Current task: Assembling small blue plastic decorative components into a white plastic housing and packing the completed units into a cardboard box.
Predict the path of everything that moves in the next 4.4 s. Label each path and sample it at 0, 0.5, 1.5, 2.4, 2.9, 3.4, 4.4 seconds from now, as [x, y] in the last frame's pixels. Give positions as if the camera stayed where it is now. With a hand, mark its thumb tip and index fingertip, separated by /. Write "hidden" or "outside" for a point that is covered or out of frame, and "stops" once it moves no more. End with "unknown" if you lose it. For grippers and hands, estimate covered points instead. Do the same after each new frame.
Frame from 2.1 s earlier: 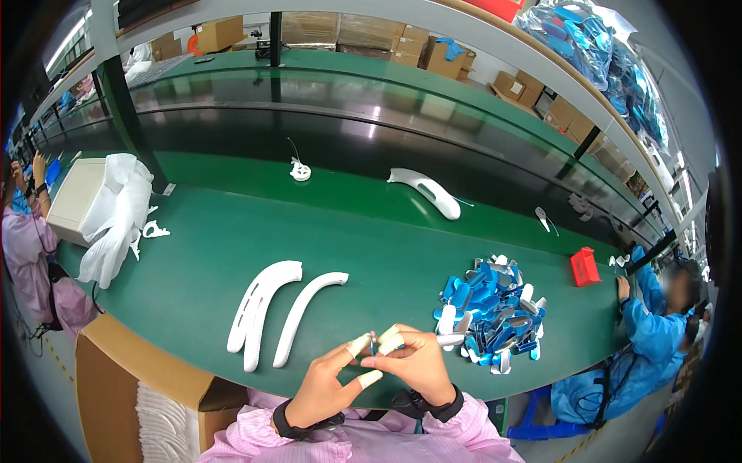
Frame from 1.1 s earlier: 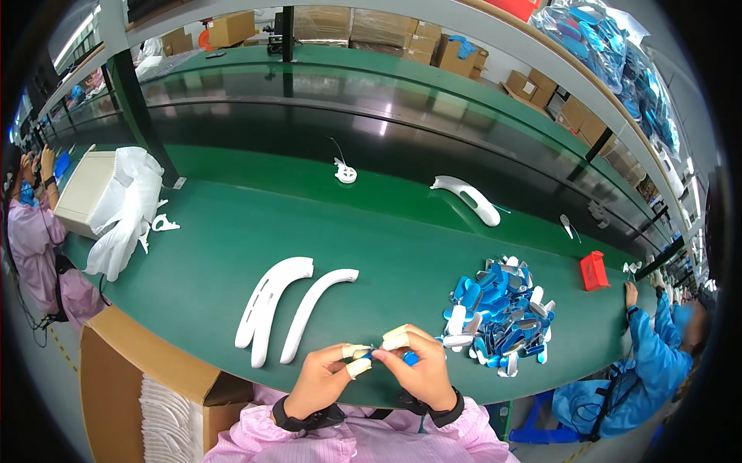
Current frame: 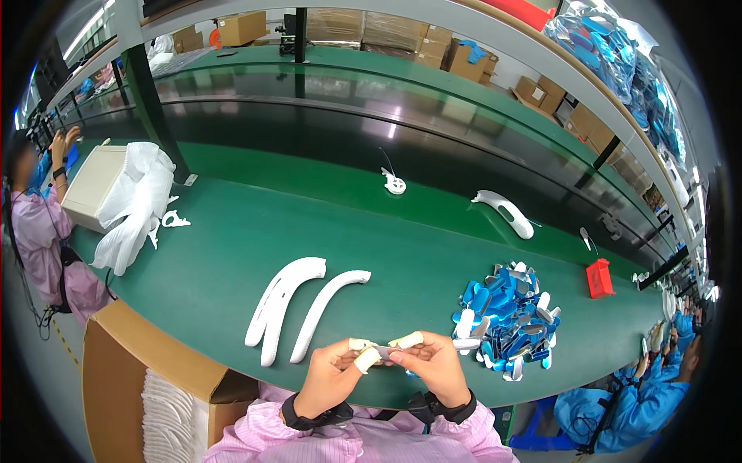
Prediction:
curved white plastic housing: [318, 308] [318, 308] [374, 328] [376, 327] [377, 327] [359, 278] [501, 226]
small oval insert with blue film: [386, 353] [382, 370] [388, 338] [373, 345] [376, 344] [424, 305] [504, 224]
left hand: [374, 355]/[377, 349] [367, 384]/[364, 384] [354, 373]/[348, 309] [366, 370]/[342, 308] [364, 372]/[347, 309] [333, 338]/[313, 296] [368, 358]/[364, 324]
right hand: [393, 355]/[393, 345] [393, 365]/[393, 360] [398, 331]/[393, 316] [429, 320]/[441, 289] [389, 327]/[382, 314] [379, 327]/[370, 306] [436, 338]/[442, 330]

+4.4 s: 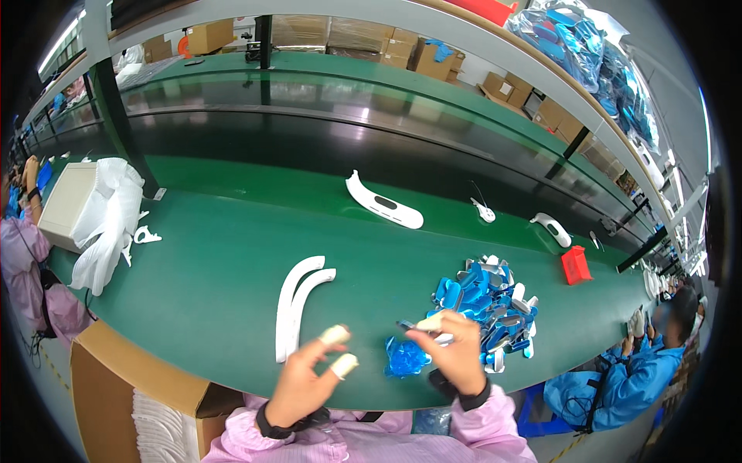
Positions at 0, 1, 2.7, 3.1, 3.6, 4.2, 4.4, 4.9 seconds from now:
curved white plastic housing: [298, 306] [298, 306] [298, 306] [298, 306] [301, 308] [309, 319] [309, 319] [316, 313]
small oval insert with blue film: [412, 328] [358, 364] [361, 369] [354, 375] [394, 340] [376, 345] [371, 344] [395, 328]
left hand: [345, 362]/[339, 329] [368, 387]/[367, 342] [367, 392]/[348, 387] [344, 378]/[346, 390] [307, 337]/[296, 304] [358, 368]/[358, 353] [353, 360]/[349, 354] [318, 347]/[313, 308]
right hand: [412, 337]/[417, 329] [358, 379]/[359, 371] [373, 354]/[367, 360] [365, 357]/[356, 363] [405, 329]/[399, 342] [394, 331]/[387, 340] [392, 332]/[385, 340] [409, 320]/[403, 328]

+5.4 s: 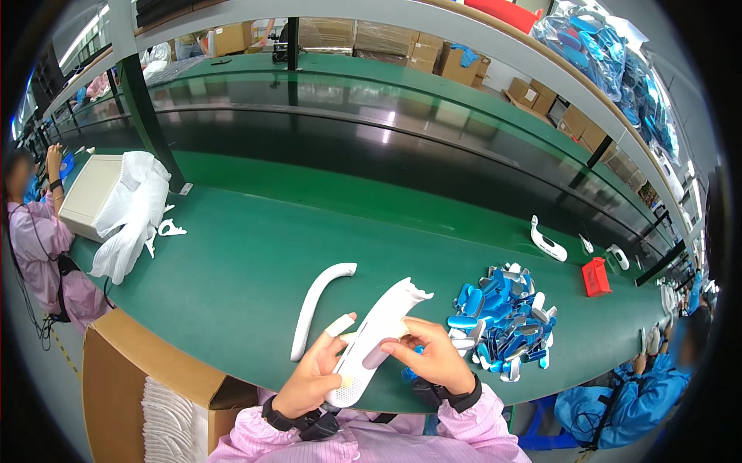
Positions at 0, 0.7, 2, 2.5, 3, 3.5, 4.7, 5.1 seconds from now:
curved white plastic housing: [374, 337] [369, 338] [515, 203] stops
curved white plastic housing: [311, 302] [311, 302] [321, 300] [331, 307] stops
small oval insert with blue film: [379, 354] [366, 350] [517, 206] stops
small oval insert with blue film: hidden hidden hidden [429, 322] [381, 359] [376, 360] [378, 353] [385, 365]
left hand: [352, 380]/[352, 317] [363, 373]/[349, 312] [321, 346]/[318, 318] [386, 371]/[381, 334] [378, 376]/[382, 342] [371, 373]/[374, 354] [356, 356]/[358, 349] [369, 375]/[371, 369]
right hand: [382, 348]/[384, 341] [402, 340]/[407, 322] [447, 322]/[449, 305] [420, 328]/[420, 320] [372, 372]/[376, 365] [377, 372]/[381, 364] [394, 352]/[392, 349] [398, 357]/[391, 351]

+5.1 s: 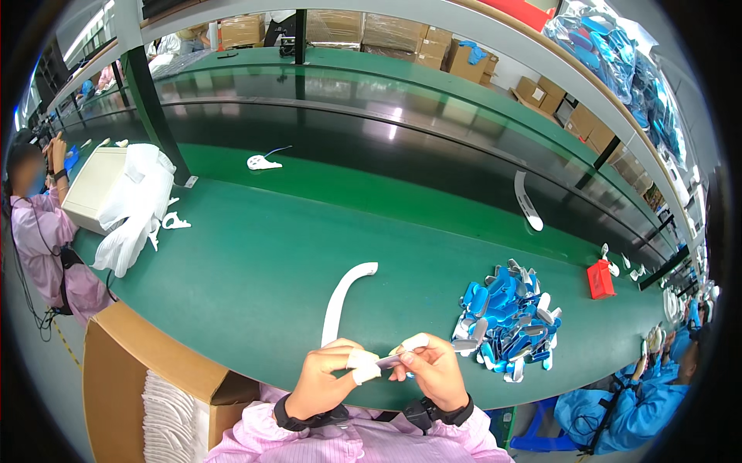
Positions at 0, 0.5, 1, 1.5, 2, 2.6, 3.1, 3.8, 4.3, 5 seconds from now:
curved white plastic housing: [336, 302] [337, 307] [381, 327] [382, 328] [389, 334] [434, 240] hidden hidden hidden hidden
small oval insert with blue film: [390, 362] [402, 347] [392, 339] [383, 342] [388, 350] [437, 240] hidden hidden hidden hidden
left hand: [373, 372]/[376, 366] [322, 322]/[313, 295] [356, 363]/[345, 307] [368, 365]/[345, 311] [374, 372]/[349, 313] [316, 357]/[312, 335] [152, 416]/[155, 416] [188, 416]/[181, 415] [182, 417]/[171, 416] [175, 412]/[168, 417]
right hand: [403, 354]/[396, 348] [415, 330]/[400, 323] [395, 340]/[399, 318] [382, 347]/[391, 323] [401, 335]/[409, 312] [459, 265]/[451, 259] [391, 275]/[386, 238] [129, 376]/[127, 361] [170, 374]/[170, 358] [177, 381]/[176, 359]

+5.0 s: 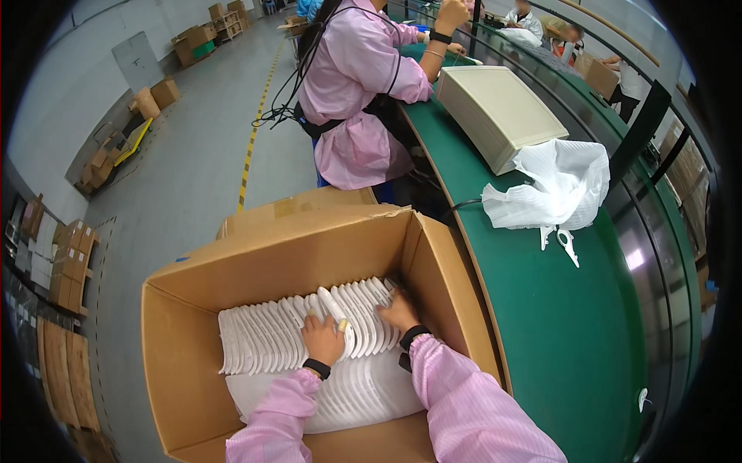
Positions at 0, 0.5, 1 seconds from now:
left hand: [342, 324]/[326, 316] [323, 297]/[306, 302] [344, 310]/[318, 305]

